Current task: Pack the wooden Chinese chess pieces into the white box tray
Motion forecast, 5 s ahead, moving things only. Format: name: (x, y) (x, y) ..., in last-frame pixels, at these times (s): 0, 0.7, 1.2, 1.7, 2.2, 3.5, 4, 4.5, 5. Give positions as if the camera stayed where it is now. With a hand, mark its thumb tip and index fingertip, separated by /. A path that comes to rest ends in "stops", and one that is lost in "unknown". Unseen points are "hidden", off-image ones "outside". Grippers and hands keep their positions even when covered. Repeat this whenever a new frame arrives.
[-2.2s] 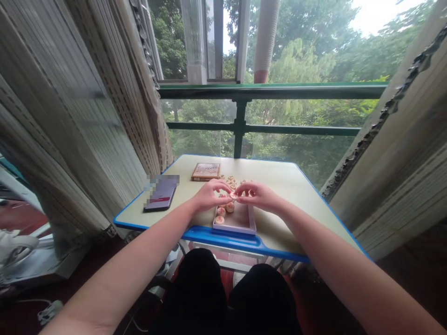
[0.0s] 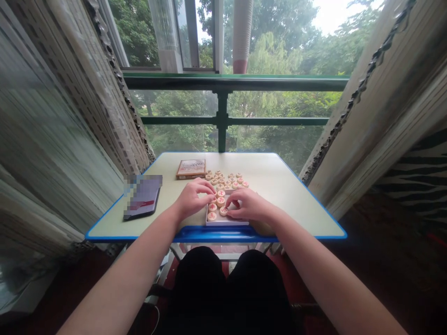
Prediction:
left hand: (215, 195)/(216, 200) (217, 198)/(217, 204) (216, 198)/(221, 199) (214, 189)/(221, 197) (214, 189)/(219, 197) (218, 174)/(222, 179) (242, 172)/(241, 174) (244, 179)/(240, 179) (242, 175)/(241, 175)
right hand: (228, 212)/(226, 210) (224, 211)/(225, 208) (224, 212)/(225, 208) (225, 194)/(223, 194) (225, 193)/(223, 192) (239, 172)/(235, 172) (244, 177)/(243, 176) (244, 177)/(243, 179) (243, 178)/(241, 175)

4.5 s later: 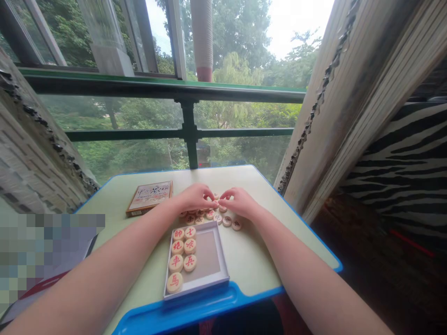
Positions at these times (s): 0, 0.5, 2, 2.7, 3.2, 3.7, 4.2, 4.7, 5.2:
round wooden chess piece with red character: (216, 202) (216, 201) (219, 183) (216, 189) (200, 225) (186, 248) (188, 259) stops
left hand: (219, 205)/(216, 203) (216, 200)/(216, 199) (218, 188)/(219, 182) (216, 194)/(216, 189) (197, 236)/(197, 225) (180, 262)/(182, 249) (177, 267)/(185, 262) (181, 269)/(187, 267) (181, 254)/(186, 240)
right hand: (219, 201)/(219, 203) (219, 202)/(216, 199) (219, 187)/(219, 183) (218, 193)/(216, 187) (203, 235)/(204, 224) (193, 262)/(195, 248) (192, 272)/(197, 257) (192, 271)/(194, 255) (199, 249)/(193, 247)

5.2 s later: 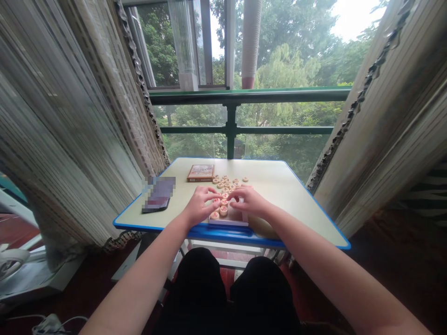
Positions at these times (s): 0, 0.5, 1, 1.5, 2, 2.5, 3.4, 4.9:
left hand: (220, 202)/(224, 198) (220, 203)/(222, 202) (219, 203)/(222, 204) (217, 200)/(221, 200) (243, 173)/(243, 175) (251, 175)/(251, 177) (251, 182)/(250, 182) (253, 175)/(252, 176)
right hand: (231, 204)/(227, 202) (232, 204)/(226, 203) (232, 203)/(226, 204) (235, 196)/(230, 194) (255, 182)/(252, 180) (254, 187)/(251, 183) (251, 181)/(254, 182) (254, 176)/(255, 175)

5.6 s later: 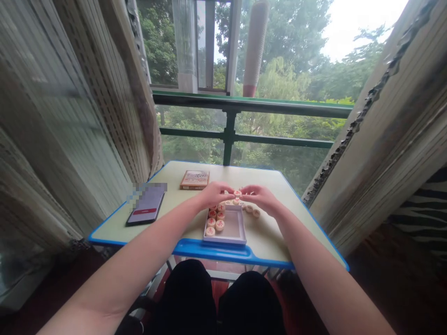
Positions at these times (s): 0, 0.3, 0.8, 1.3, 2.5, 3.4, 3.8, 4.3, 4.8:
round wooden chess piece with red character: (237, 193) (231, 200) (224, 212) (221, 230) (220, 232) stops
left hand: (236, 196)/(235, 194) (230, 204)/(230, 201) (221, 221)/(222, 210) (214, 230)/(219, 224) (216, 233)/(220, 232) (220, 228)/(222, 233) (221, 229)/(221, 238) (218, 224)/(220, 227) (232, 189)/(232, 189)
right hand: (239, 197)/(240, 195) (232, 206)/(233, 203) (226, 219)/(226, 213) (224, 238)/(224, 231) (221, 238)/(222, 236) (222, 236)/(225, 234) (223, 236)/(225, 236) (224, 228)/(226, 228) (241, 199)/(238, 196)

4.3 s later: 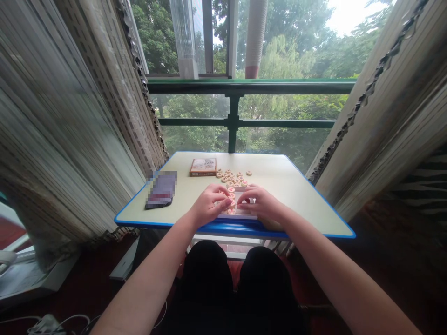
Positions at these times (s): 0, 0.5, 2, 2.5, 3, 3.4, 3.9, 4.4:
left hand: (231, 201)/(232, 205) (242, 169)/(240, 171) (245, 173)/(246, 175) (246, 175)/(248, 172) (248, 169)/(246, 170) (243, 168)/(247, 168) stops
right hand: (237, 205)/(238, 205) (249, 179)/(246, 178) (246, 179)/(249, 180) (248, 175)/(246, 172) (249, 170)/(248, 169) (249, 170)/(248, 171) (249, 168)/(248, 170) (249, 169)/(245, 168)

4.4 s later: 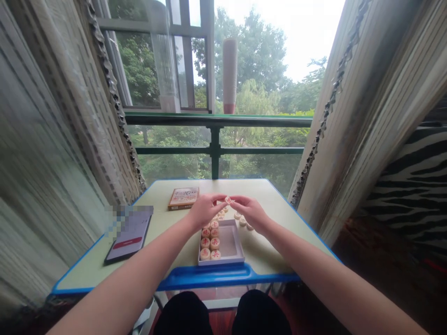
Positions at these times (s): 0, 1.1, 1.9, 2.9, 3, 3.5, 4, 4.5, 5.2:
round wooden chess piece with red character: (228, 200) (213, 248) stops
left hand: (228, 201)/(229, 197) (207, 261)/(214, 246) (205, 258)/(214, 243) (214, 264)/(202, 220) (215, 272)/(203, 220) (209, 251)/(201, 223) (207, 220)/(202, 211) (212, 197)/(215, 197) (210, 196)/(215, 196)
right hand: (230, 201)/(227, 199) (216, 256)/(214, 249) (216, 253)/(214, 250) (221, 247)/(221, 223) (219, 258)/(221, 221) (225, 250)/(222, 226) (244, 217)/(241, 213) (230, 208)/(226, 205) (226, 203)/(223, 203)

